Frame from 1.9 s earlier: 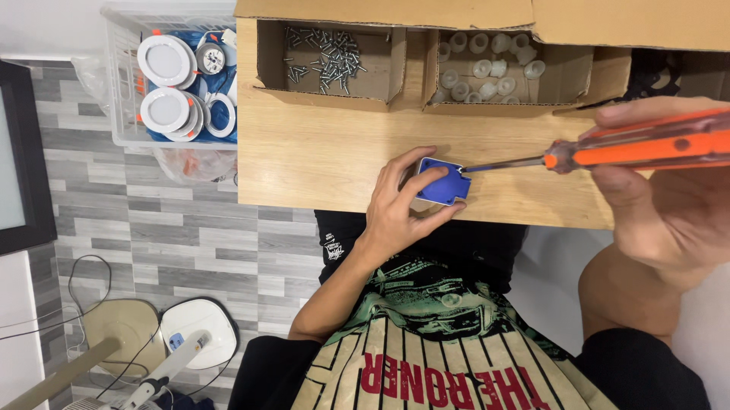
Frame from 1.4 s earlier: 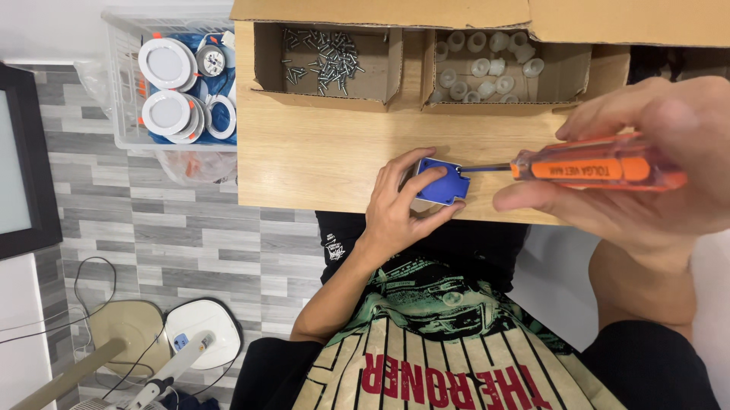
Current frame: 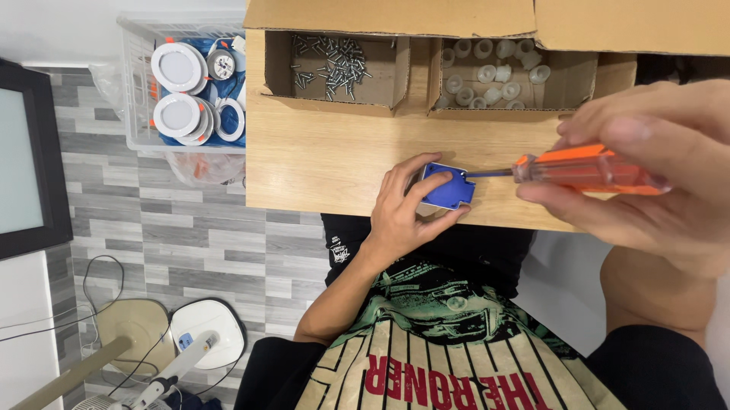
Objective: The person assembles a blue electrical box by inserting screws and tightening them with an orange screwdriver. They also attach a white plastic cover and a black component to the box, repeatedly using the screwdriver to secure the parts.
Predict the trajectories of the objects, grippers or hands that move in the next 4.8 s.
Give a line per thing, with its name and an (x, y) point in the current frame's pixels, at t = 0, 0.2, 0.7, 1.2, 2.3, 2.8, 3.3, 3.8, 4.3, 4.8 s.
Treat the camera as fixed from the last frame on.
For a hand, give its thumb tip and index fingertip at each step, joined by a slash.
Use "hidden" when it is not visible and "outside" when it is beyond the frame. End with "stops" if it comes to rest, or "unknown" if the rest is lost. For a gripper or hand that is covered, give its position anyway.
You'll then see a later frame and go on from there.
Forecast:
orange screwdriver: (553, 167) (545, 177) (548, 180) (555, 188) (541, 184) (529, 193) (526, 188) (527, 187) (530, 183) (527, 189)
right hand: (526, 202)/(622, 127) (554, 245)/(608, 142) (528, 207)/(602, 137) (581, 217)/(566, 160) (513, 218)/(556, 152) (555, 221)/(546, 188) (497, 210)/(541, 160) (539, 211)/(549, 155) (527, 205)/(533, 154) (517, 220)/(531, 169)

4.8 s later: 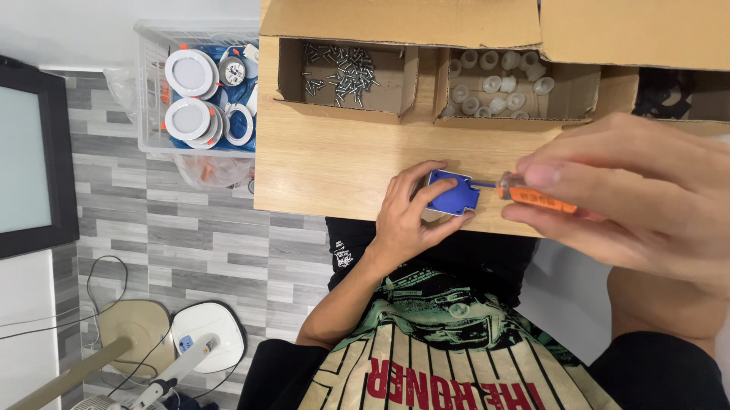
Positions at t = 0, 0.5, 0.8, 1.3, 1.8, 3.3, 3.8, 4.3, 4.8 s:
orange screwdriver: (529, 192) (529, 192) (526, 190) (525, 189) (529, 176) (390, 79) (438, 97) (576, 185) (547, 235)
small silver screw: hidden hidden hidden hidden hidden hidden hidden (419, 148) (399, 230)
left hand: (475, 219)/(454, 186) (475, 219)/(454, 186) (475, 219)/(453, 187) (475, 220)/(453, 187) (478, 219)/(451, 185) (470, 217)/(452, 183) (470, 223)/(454, 184) (426, 220)/(403, 178) (417, 240)/(411, 228)
right hand: (520, 223)/(533, 172) (552, 215)/(549, 162) (528, 209)/(533, 180) (580, 189)/(544, 170) (517, 197)/(578, 132) (403, 84)/(410, 63) (458, 102)/(499, 91) (637, 213)/(703, 216) (608, 252)/(653, 235)

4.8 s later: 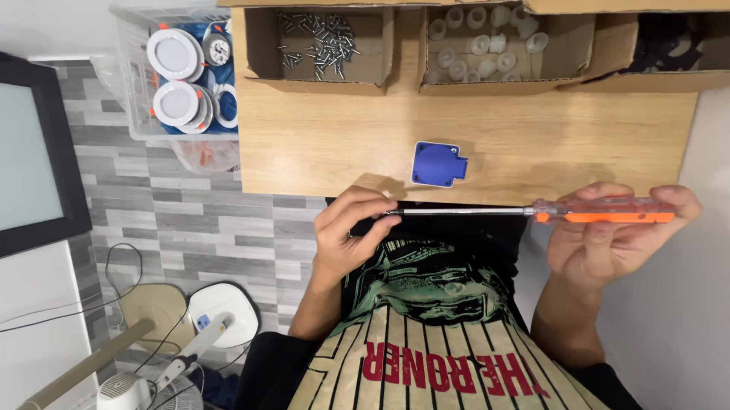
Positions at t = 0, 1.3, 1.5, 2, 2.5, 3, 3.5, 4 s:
orange screwdriver: (541, 211) (534, 215) (560, 229) (610, 242) (590, 219) (559, 229) (561, 231) (543, 220)
small silver screw: (384, 213) (383, 209) (392, 222) (456, 211) (458, 185) (455, 181) (456, 182) (455, 174)
left hand: (402, 224)/(394, 211) (375, 215)/(380, 208) (393, 233)/(394, 224) (437, 207)/(446, 178) (449, 199)/(454, 171) stops
right hand: (604, 226)/(654, 207) (585, 232)/(636, 225) (624, 248)/(671, 227) outside/(649, 226) (703, 260)/(693, 201) (618, 299)/(600, 227) (586, 271)/(574, 204) (630, 271)/(557, 207)

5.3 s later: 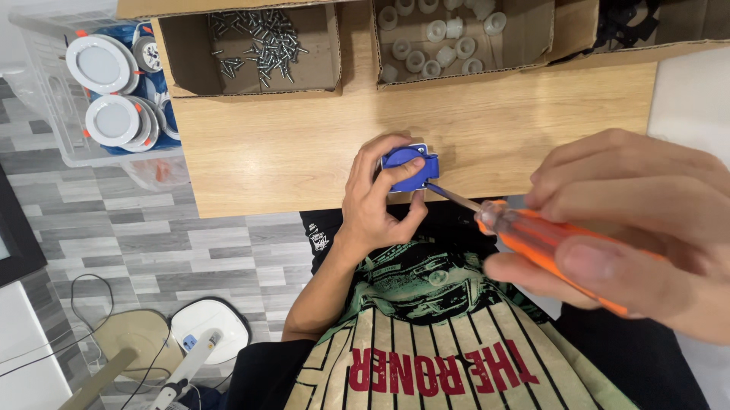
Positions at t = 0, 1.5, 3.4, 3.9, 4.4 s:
orange screwdriver: (519, 230) (502, 226) (499, 221) (478, 222) (478, 223)
right hand: (513, 281)/(537, 234) (525, 267)/(489, 206) (463, 268)/(484, 231) (504, 259)/(464, 236) (424, 250)/(495, 227)

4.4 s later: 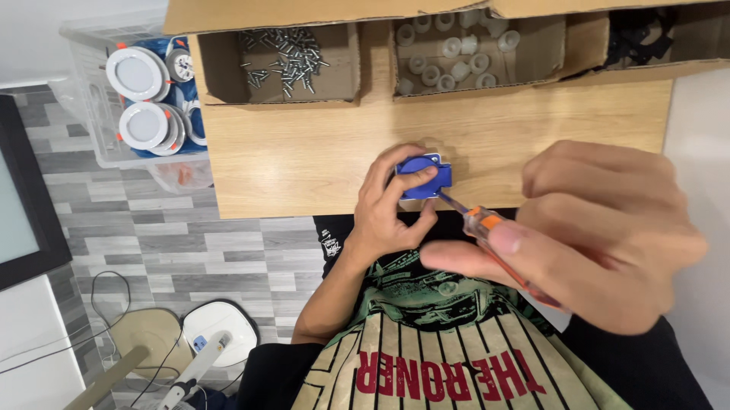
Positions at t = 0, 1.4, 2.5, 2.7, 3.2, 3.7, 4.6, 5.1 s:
orange screwdriver: (485, 228) (551, 199) (380, 68) (405, 65) (500, 104) (515, 153) (509, 164) (552, 186)
small silver screw: hidden hidden hidden hidden (308, 100) (339, 160) (342, 176) (370, 209)
left hand: (434, 202)/(434, 177) (448, 198)/(432, 175) (451, 196)/(435, 177) (450, 198)/(435, 177) (377, 197)/(365, 163) (340, 175)/(347, 140) (347, 188)/(349, 174) (381, 225)/(383, 202)
right hand: (433, 252)/(500, 231) (573, 209)/(559, 171) (405, 86)/(428, 65) (441, 79)/(485, 62) (566, 111)/(623, 97) (584, 159)/(625, 144) (565, 172)/(600, 157) (619, 198)/(633, 177)

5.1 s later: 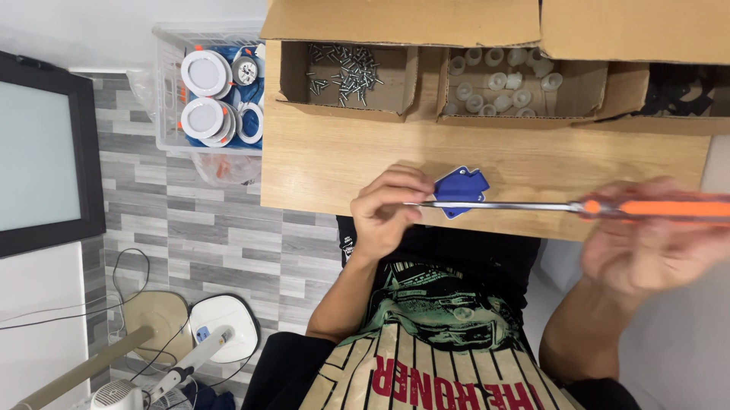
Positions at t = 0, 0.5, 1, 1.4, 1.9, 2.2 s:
orange screwdriver: (591, 207) (631, 257) (636, 240) (627, 244) (599, 245) (602, 241)
blue electrical box: (460, 190) (461, 191) (457, 200) (464, 205) stops
small silver screw: (411, 204) (464, 244) (485, 213) (497, 207) (502, 206) (508, 201)
left hand: (421, 218)/(425, 197) (461, 219)/(487, 192) (468, 228)/(464, 188) (487, 232)/(466, 194) stops
right hand: (659, 224)/(675, 206) outside outside (679, 280)/(680, 227) (609, 286)/(622, 231) (695, 269)/(663, 232)

